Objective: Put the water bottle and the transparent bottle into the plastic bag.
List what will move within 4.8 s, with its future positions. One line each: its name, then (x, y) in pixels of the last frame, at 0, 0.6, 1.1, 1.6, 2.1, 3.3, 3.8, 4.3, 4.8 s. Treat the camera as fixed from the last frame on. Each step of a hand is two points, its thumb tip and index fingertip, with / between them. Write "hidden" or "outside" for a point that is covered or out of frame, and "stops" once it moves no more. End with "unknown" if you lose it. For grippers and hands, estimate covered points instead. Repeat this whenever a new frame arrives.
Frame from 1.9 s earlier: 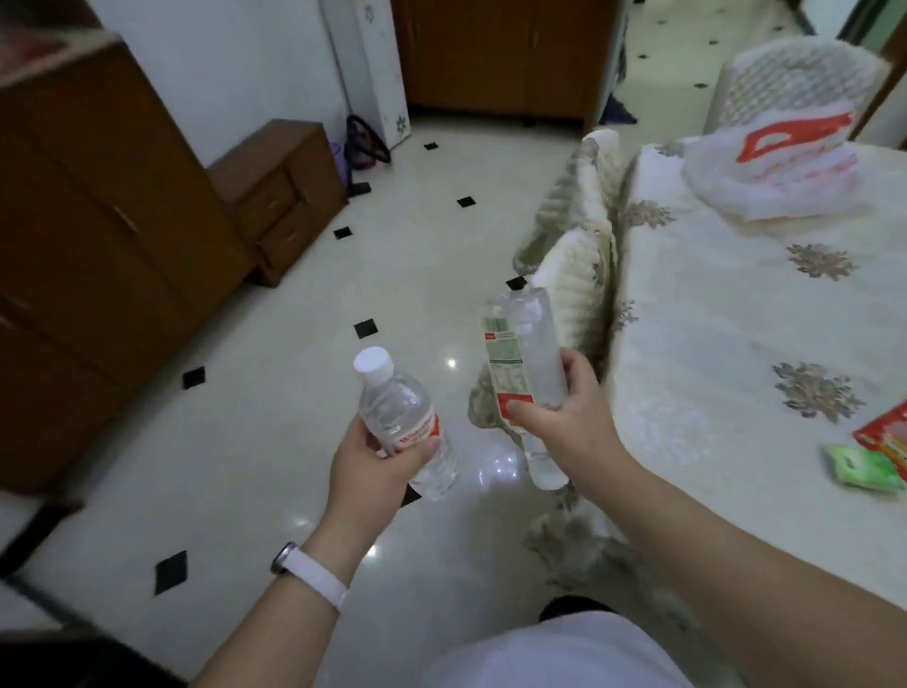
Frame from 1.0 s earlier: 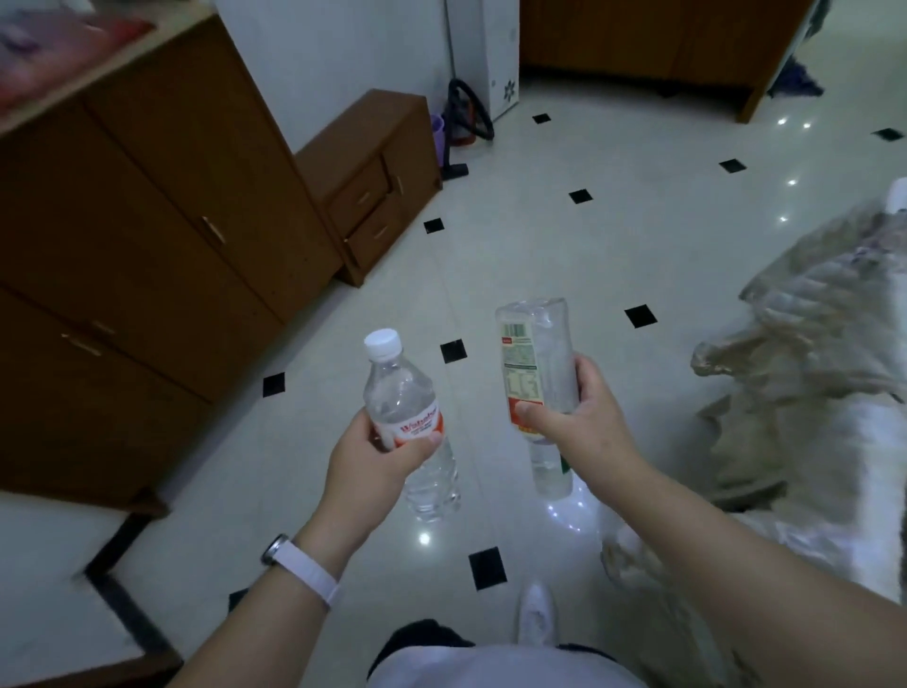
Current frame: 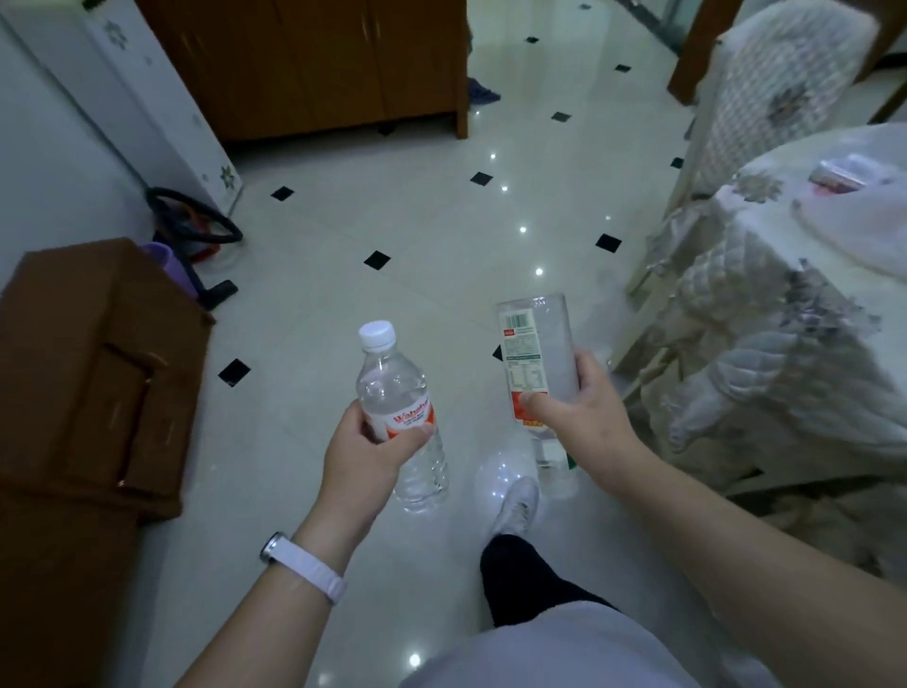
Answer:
water bottle with white cap and red-white label: (401, 416) (502, 202) (542, 112) (641, 99) (767, 99) (890, 207) outside stops
transparent bottle with green-orange label: (540, 380) (627, 175) (641, 105) (723, 115) (864, 129) outside outside (895, 216) (895, 216)
white plastic bag with red print: (857, 206) (857, 206) (857, 206) (857, 206) (857, 206) (857, 206) (857, 206) outside outside
left hand: (427, 430)/(406, 401) (526, 197)/(516, 177) (551, 98)/(551, 85) (648, 82)/(652, 76) (781, 83)/(791, 78) outside outside (855, 182)/(894, 198) (868, 149)/(890, 169)
right hand: (519, 397)/(544, 358) (607, 181)/(632, 160) (621, 92)/(650, 86) (710, 94)/(740, 100) (843, 104)/(867, 128) outside outside (855, 196)/(855, 189) (838, 158)/(838, 168)

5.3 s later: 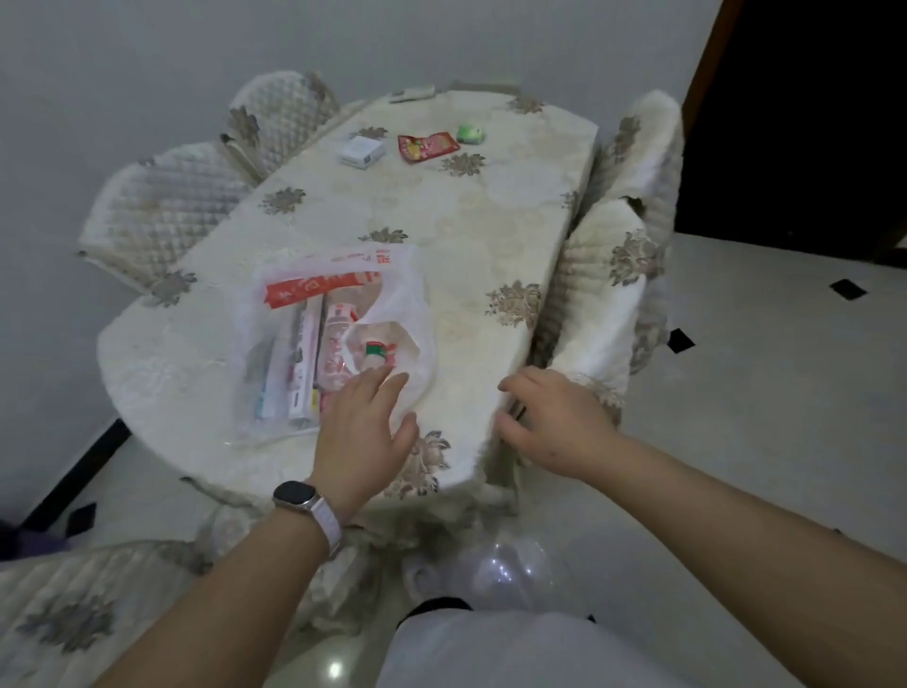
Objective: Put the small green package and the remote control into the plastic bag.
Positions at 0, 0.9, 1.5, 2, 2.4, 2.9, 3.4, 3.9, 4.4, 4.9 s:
left hand: (409, 417)/(400, 383) (845, 358)/(845, 329) (906, 203)/outside outside (886, 68)/(877, 56) (759, 14)/(752, 3) (671, 3)/outside outside (533, 26)/(516, 30) (484, 54)/(468, 60)
right hand: (497, 408)/(498, 380) outside outside outside outside (789, 0)/outside outside outside (542, 4)/(526, 9) (483, 20)/(466, 29)

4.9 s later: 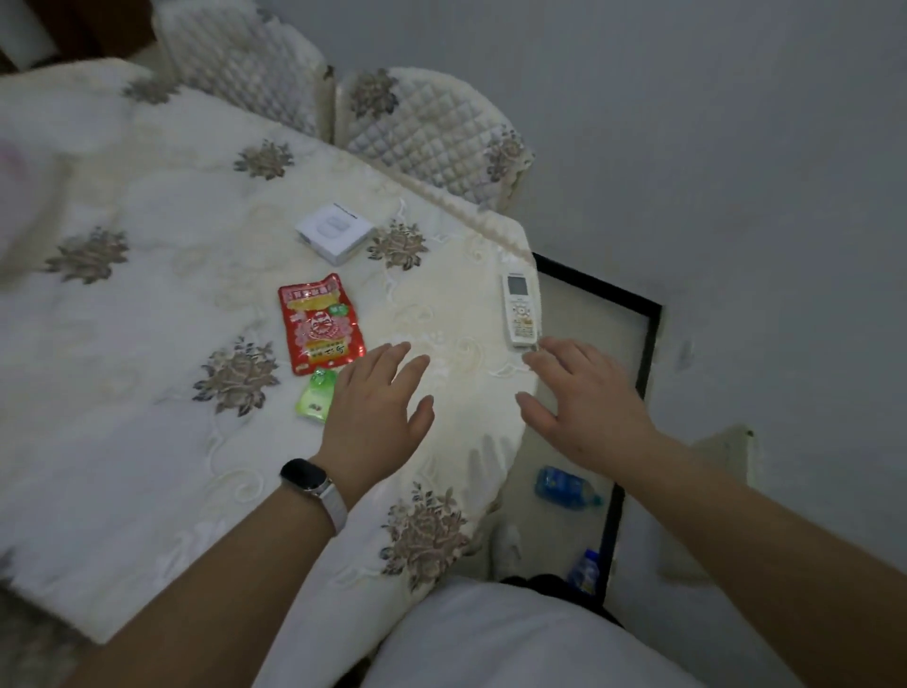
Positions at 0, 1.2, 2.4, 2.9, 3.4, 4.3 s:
small green package: (317, 396) (324, 386) (310, 578) outside hidden hidden
white remote control: (520, 308) (487, 308) (355, 421) outside outside hidden
left hand: (422, 400)/(415, 364) (338, 389)/(301, 396) (314, 575)/(286, 584) outside unknown
right hand: (525, 395)/(533, 362) (496, 333)/(492, 296) (380, 432)/(358, 415) outside outside unknown

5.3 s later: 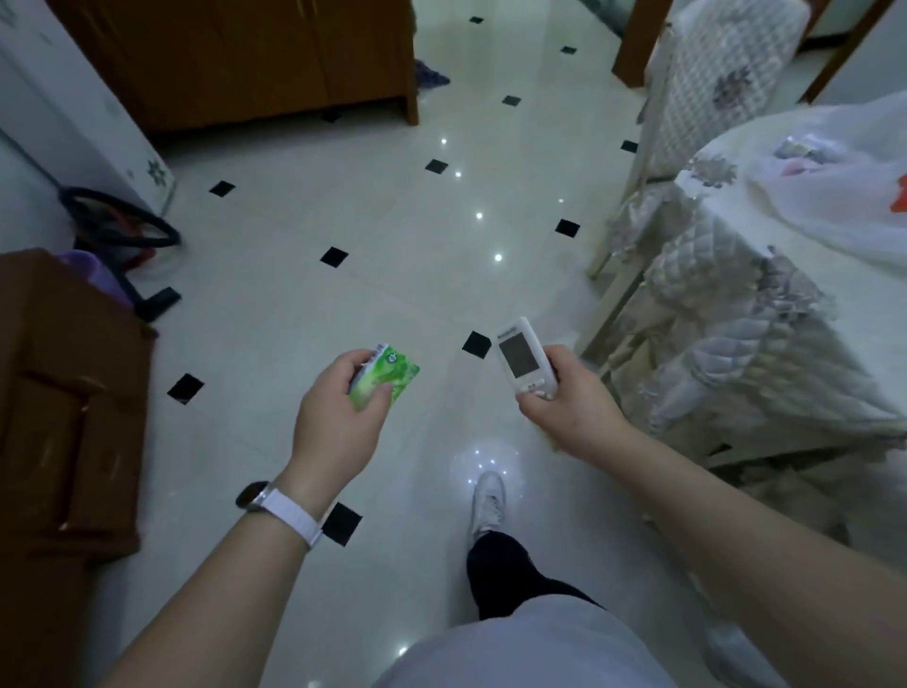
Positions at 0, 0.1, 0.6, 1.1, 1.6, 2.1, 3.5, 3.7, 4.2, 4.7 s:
small green package: (384, 374) (409, 331) (519, 145) (540, 79) (637, 63) (772, 64) outside outside (899, 136) (899, 136)
white remote control: (527, 365) (534, 323) (618, 156) (608, 98) (694, 121) (817, 122) (905, 156) (903, 154) (895, 155) (895, 155)
left hand: (386, 384)/(381, 358) (411, 340)/(411, 316) (518, 148)/(524, 125) (534, 79)/(543, 64) (633, 65)/(646, 50) (770, 61)/(785, 52) (905, 140)/outside (893, 130)/outside (866, 91)/(890, 103) (732, 151)/(765, 163)
right hand: (524, 392)/(530, 370) (531, 346)/(540, 327) (608, 171)/(620, 152) (592, 103)/(607, 91) (677, 119)/(696, 118) (794, 116)/(819, 121) outside (898, 141)/outside (860, 99)/(867, 127) (702, 155)/(701, 191)

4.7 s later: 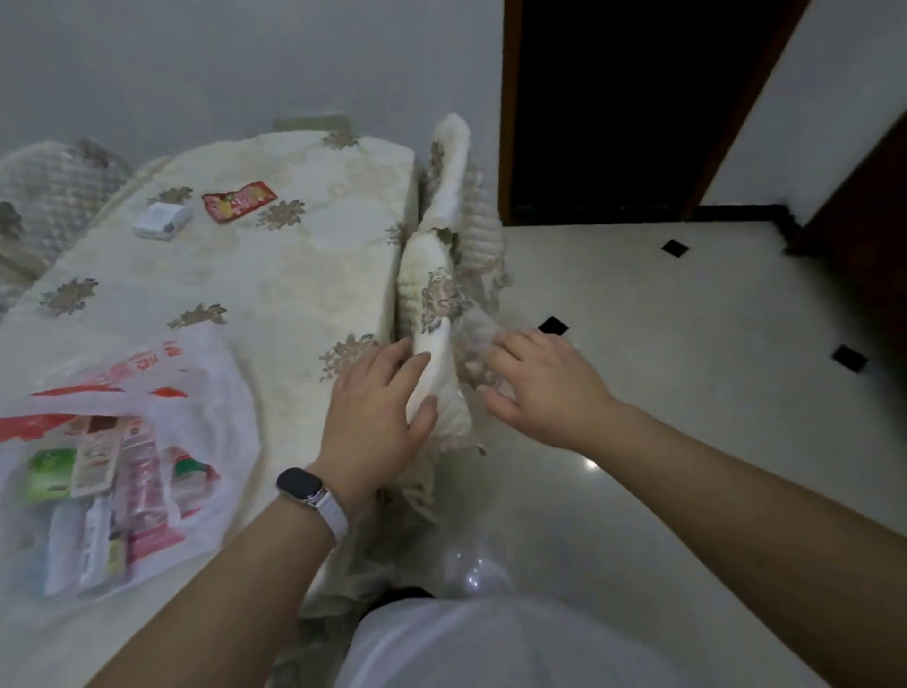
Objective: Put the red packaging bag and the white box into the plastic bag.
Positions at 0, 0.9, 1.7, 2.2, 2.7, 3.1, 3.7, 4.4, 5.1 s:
left hand: (427, 399)/(418, 361) (642, 229)/(640, 212) (544, 116)/(536, 112) (518, 55)/(510, 49) (502, 33)/(494, 31) (470, 16)/(461, 14) (387, 19)/(369, 22) (289, 87)/(271, 93) (238, 126)/(227, 141)
right hand: (485, 391)/(497, 369) (698, 232)/(706, 228) (593, 110)/(595, 110) (553, 41)/(549, 41) (530, 14)/(526, 13) outside/(491, 3) (398, 6)/(386, 16) (283, 47)/(272, 59) (212, 115)/(203, 133)

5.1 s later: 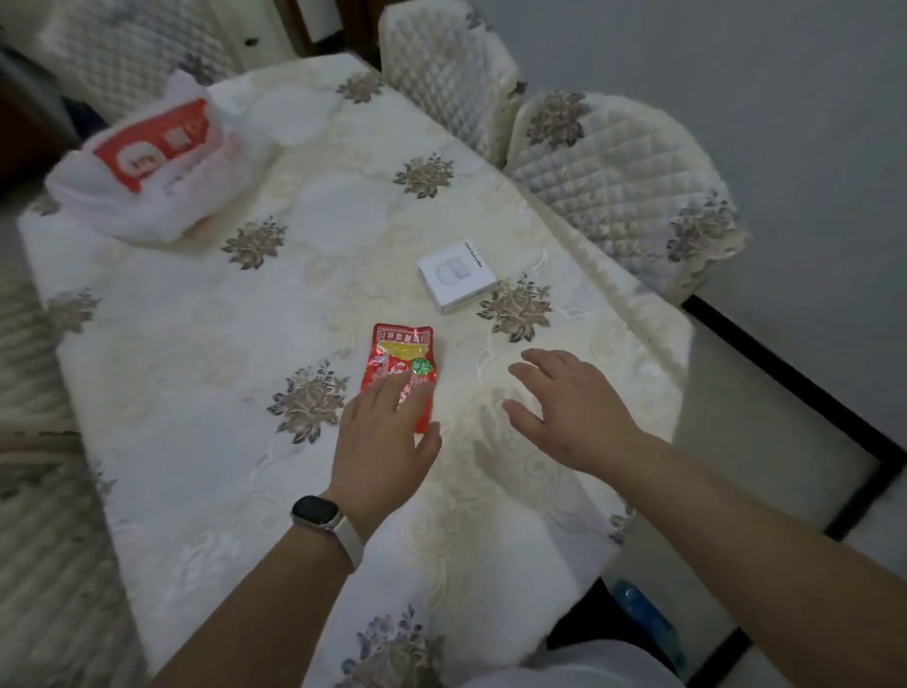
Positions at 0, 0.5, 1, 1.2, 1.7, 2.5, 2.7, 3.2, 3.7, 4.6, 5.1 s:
red snack packet: (401, 366) (404, 374) (408, 379) (405, 385) (400, 400) (219, 575) outside outside outside outside outside
small white box: (456, 275) (456, 275) (450, 280) (458, 283) (480, 298) (342, 455) (175, 641) outside outside outside outside
left hand: (430, 427)/(422, 390) (406, 377)/(383, 361) (422, 379)/(354, 361) (424, 378)/(365, 373) (418, 385)/(390, 382) (215, 593)/(180, 592) outside outside outside outside outside
right hand: (511, 405)/(519, 378) (481, 292)/(478, 262) (459, 300)/(439, 249) (464, 304)/(449, 253) (486, 300)/(491, 278) (352, 457)/(341, 420) (186, 636)/(177, 596) outside outside outside outside

